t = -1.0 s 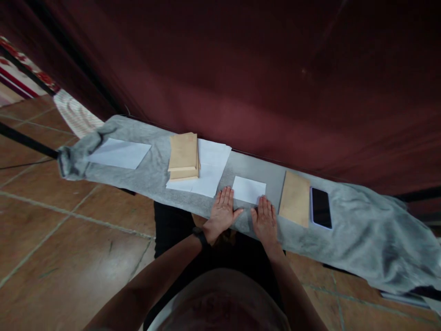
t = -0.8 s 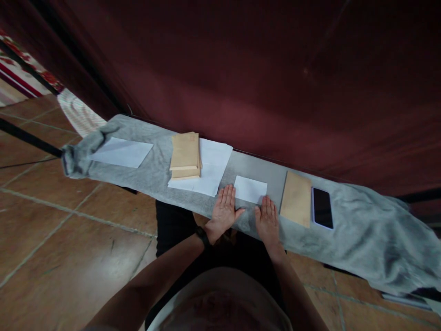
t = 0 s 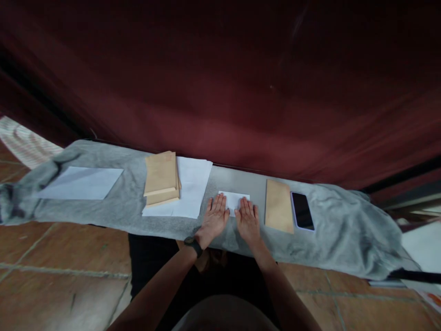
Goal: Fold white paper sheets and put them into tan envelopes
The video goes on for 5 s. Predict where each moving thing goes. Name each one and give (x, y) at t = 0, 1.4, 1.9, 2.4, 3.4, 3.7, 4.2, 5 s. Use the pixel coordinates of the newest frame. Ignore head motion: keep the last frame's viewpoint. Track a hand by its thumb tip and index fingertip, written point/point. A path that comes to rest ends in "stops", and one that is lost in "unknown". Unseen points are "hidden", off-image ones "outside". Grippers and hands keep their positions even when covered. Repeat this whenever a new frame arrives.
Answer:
tan envelope: (161, 173) (161, 173) (156, 178) (167, 190) (193, 216) (205, 215) (212, 218) (222, 220)
left hand: (227, 211)/(226, 198) (187, 189)/(179, 179) (149, 191)/(141, 192) unknown
right hand: (237, 212)/(241, 200) (238, 208)/(245, 197) (238, 209)/(244, 197) (217, 213)/(216, 205) (224, 220)/(220, 221) (230, 219)/(224, 218) (239, 224)/(234, 221) (259, 224)/(254, 220)

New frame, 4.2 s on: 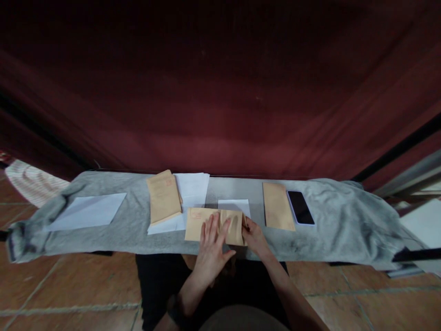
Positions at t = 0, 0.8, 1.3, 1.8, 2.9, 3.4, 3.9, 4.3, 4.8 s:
small folded white paper: (235, 206) (235, 206) (235, 206) (235, 206) (239, 206) (238, 212) (242, 218) (240, 217) hidden
tan envelope: (214, 226) (224, 227) (229, 232) (227, 232) (196, 232) (198, 232) (201, 230) (210, 226) (217, 224)
left hand: (233, 249)/(229, 226) (232, 241)/(235, 212) (222, 250)/(228, 218) (223, 248)/(228, 217) (199, 244)/(191, 218) (202, 244)/(194, 217) (204, 243)/(198, 215) (211, 240)/(207, 211) (218, 239)/(217, 209)
right hand: (240, 228)/(236, 226) (258, 225)/(254, 222) (246, 237)/(245, 235) (242, 228)/(240, 234) (250, 208)/(249, 211) (255, 215)/(252, 215) (257, 217)/(255, 224) (247, 218)/(250, 227) (242, 228)/(241, 234)

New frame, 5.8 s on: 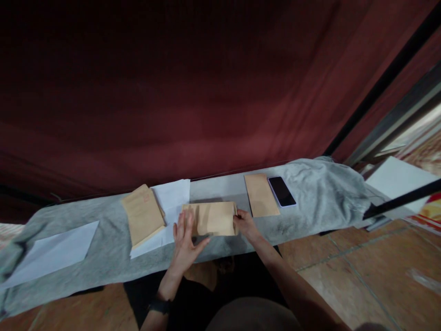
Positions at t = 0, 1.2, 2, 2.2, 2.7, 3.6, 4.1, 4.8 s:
tan envelope: (210, 219) (216, 212) (216, 211) (216, 211) (216, 211) (217, 210) (216, 203) (219, 208)
right hand: (231, 217)/(231, 220) (236, 229)/(228, 222) (230, 233)/(224, 225) (230, 233)/(225, 226) (230, 230)/(224, 225) (224, 243)/(222, 226) (228, 223)/(223, 214) (229, 231)/(225, 222)

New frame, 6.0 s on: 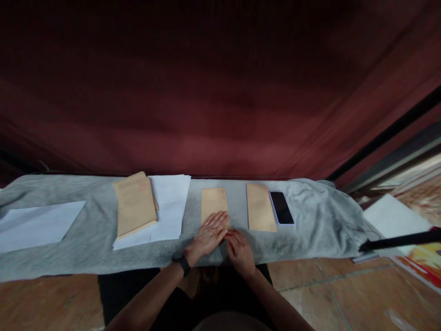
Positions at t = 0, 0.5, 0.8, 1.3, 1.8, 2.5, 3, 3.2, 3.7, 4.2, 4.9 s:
tan envelope: (215, 211) (215, 211) (215, 211) (215, 211) (215, 211) (254, 198) (259, 205) stops
white paper sheet: (166, 209) (166, 209) (166, 209) (166, 209) (166, 209) (166, 209) (166, 209) (166, 209) (166, 209) (163, 207) (211, 217)
left hand: (225, 232)/(229, 219) (225, 258)/(230, 238) (225, 262)/(230, 239) (222, 261)/(226, 240) (207, 231)/(205, 224) (246, 213)/(244, 207) (248, 219)/(251, 213) (238, 220)/(239, 212) (177, 231)/(175, 226) (170, 229)/(175, 225) (234, 248)/(235, 240)
right hand: (230, 242)/(222, 235) (218, 218)/(215, 206) (218, 205)/(217, 195) (222, 239)/(220, 224) (222, 253)/(222, 235) (264, 230)/(264, 215) (266, 236)/(261, 222) (264, 236)/(261, 221) (228, 238)/(220, 227) (227, 237)/(218, 227) (236, 219)/(233, 210)

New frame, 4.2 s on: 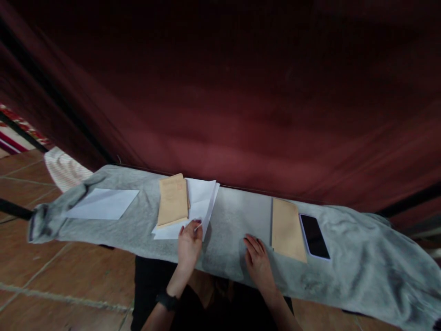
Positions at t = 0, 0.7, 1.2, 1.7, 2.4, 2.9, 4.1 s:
white paper sheet: (196, 207) (235, 227) stops
left hand: (200, 228)/(203, 226) (257, 265)/(258, 256) (237, 248)/(239, 233) (228, 231)/(223, 217) (228, 230)/(226, 216) (229, 231)/(228, 218) (236, 224)/(239, 213)
right hand: (249, 251)/(242, 239) (260, 234)/(257, 224) (241, 238)/(239, 226) (243, 237)/(249, 224) (243, 236)/(249, 223) (244, 236)/(251, 223) (243, 225)/(243, 214)

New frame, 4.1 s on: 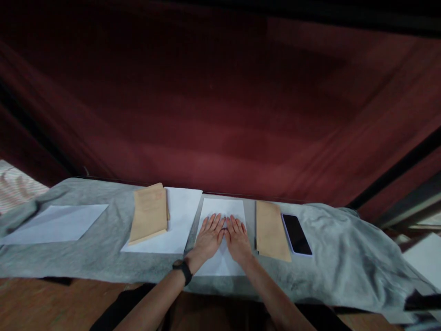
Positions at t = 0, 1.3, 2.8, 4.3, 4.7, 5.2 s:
white paper sheet: (223, 232) (223, 232) (223, 232) (224, 218) (223, 223) (223, 225)
left hand: (220, 232)/(223, 220) (211, 214)/(211, 206) (209, 275)/(220, 250) (200, 224)/(200, 213) (200, 227)/(201, 212) (200, 228)/(204, 218)
right hand: (227, 232)/(227, 221) (231, 212)/(238, 204) (240, 240)/(238, 227) (245, 230)/(244, 232) (246, 234)/(249, 221) (246, 235)/(245, 227)

